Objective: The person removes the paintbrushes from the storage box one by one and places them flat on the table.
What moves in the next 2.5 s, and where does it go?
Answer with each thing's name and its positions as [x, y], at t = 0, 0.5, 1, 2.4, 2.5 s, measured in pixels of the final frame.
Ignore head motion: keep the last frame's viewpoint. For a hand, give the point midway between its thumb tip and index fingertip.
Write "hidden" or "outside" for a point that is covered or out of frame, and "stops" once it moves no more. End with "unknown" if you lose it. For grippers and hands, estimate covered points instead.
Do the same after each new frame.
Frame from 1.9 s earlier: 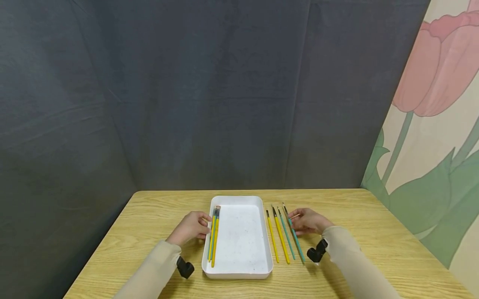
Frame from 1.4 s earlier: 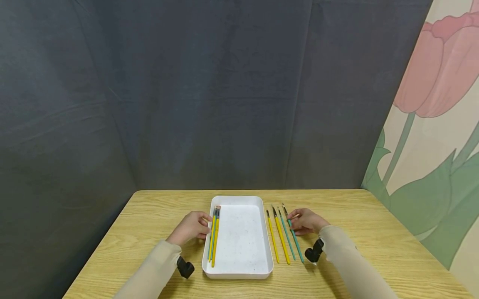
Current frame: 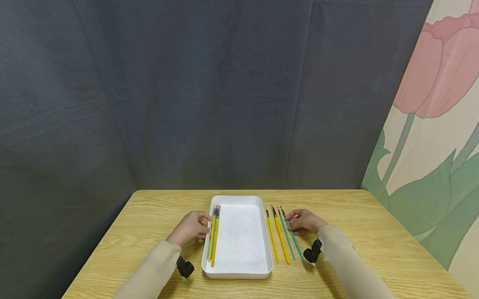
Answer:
right hand: [292, 223] [295, 216] [283, 209] [227, 219] unknown

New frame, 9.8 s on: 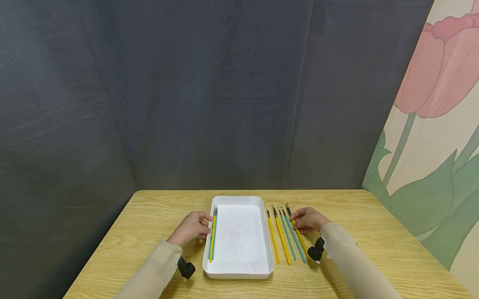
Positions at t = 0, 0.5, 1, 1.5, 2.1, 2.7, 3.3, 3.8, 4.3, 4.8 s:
right hand: [297, 225] [297, 225] [297, 224] [298, 224] [299, 223] [297, 222] [297, 217] [277, 203] [238, 205] unknown

